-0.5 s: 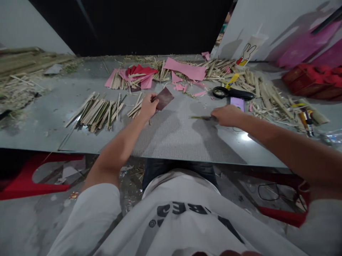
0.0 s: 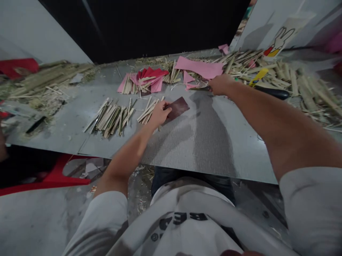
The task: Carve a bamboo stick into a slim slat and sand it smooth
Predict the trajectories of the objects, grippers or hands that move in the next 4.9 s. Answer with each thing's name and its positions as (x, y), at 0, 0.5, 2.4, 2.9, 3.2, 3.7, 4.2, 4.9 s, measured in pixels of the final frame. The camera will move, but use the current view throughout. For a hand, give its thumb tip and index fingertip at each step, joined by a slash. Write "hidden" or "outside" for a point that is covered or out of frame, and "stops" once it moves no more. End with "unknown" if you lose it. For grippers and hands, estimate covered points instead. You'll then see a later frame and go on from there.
dark brown sandpaper piece: (177, 109) (195, 132) (199, 135) (199, 135) (199, 135) (199, 135) (201, 135) (205, 133)
slim bamboo slat: (200, 88) (210, 111) (211, 120) (211, 120) (211, 120) (211, 120) (208, 118) (210, 124)
green utility knife: (208, 89) (221, 114) (230, 115) stops
pink paper scraps: (192, 82) (202, 84) stops
left hand: (170, 109)/(172, 106) (191, 134)/(191, 126) unknown
right hand: (212, 90)/(215, 88) (221, 116)/(221, 116) (259, 110)/(262, 113) (261, 114)/(263, 117) (255, 106)/(269, 115) (231, 102)/(232, 87) (215, 119)/(212, 120) (213, 126)/(211, 128)

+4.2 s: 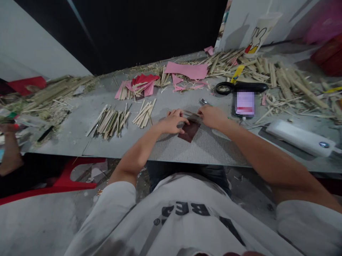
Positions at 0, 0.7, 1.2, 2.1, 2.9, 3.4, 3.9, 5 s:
slim bamboo slat: (192, 114) (193, 119) (193, 119) (204, 112) (241, 90) (268, 74) (269, 77) (201, 109)
left hand: (183, 134)/(187, 127) (187, 130)/(189, 121) (187, 131)/(189, 121) (190, 134)/(191, 119) stops
right hand: (201, 116)/(199, 117) (199, 121)/(198, 123) (199, 121)/(194, 122) (193, 122)/(194, 126) unknown

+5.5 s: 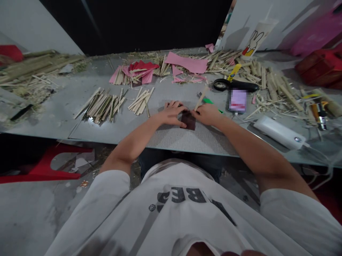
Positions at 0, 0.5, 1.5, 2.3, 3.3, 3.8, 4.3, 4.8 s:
slim bamboo slat: (201, 99) (198, 100) (198, 97) (194, 99) (196, 101) (191, 104) (196, 97) (198, 95)
right hand: (191, 111)/(195, 117) (189, 112)/(193, 117) (188, 112)/(193, 116) (186, 114)/(190, 118) (187, 115)/(191, 119) (185, 117)/(189, 121) (187, 113)/(191, 118) (188, 110)/(192, 115)

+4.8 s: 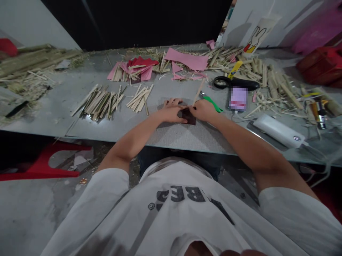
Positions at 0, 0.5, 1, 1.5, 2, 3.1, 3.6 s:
slim bamboo slat: (198, 93) (194, 100) (193, 103) stops
white power bank: (279, 131) (279, 131) (279, 131) (279, 131) (279, 131) (286, 134) (229, 165)
white charging cable: (243, 119) (243, 119) (243, 119) (242, 138) (240, 112) (240, 123) (240, 123)
left hand: (187, 123)/(188, 108) (187, 124)/(189, 108) (187, 124)/(187, 108) (188, 123)/(187, 108) (188, 123)/(187, 107) (200, 118)/(197, 105) (228, 170)/(213, 164)
right hand: (188, 108)/(192, 113) (186, 112)/(189, 118) (193, 106)/(200, 112) (236, 112)/(244, 113) (242, 112)/(246, 114) (272, 136)/(290, 123) (223, 162)/(231, 152)

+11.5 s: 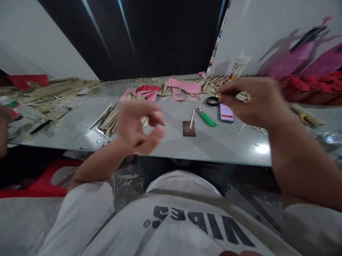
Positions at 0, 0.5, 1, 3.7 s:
slim bamboo slat: (192, 119) (191, 117) (194, 108) (199, 111)
right hand: (220, 99)/(214, 95) (186, 125)/(190, 122) (193, 118)/(193, 121) (195, 120)/(196, 121)

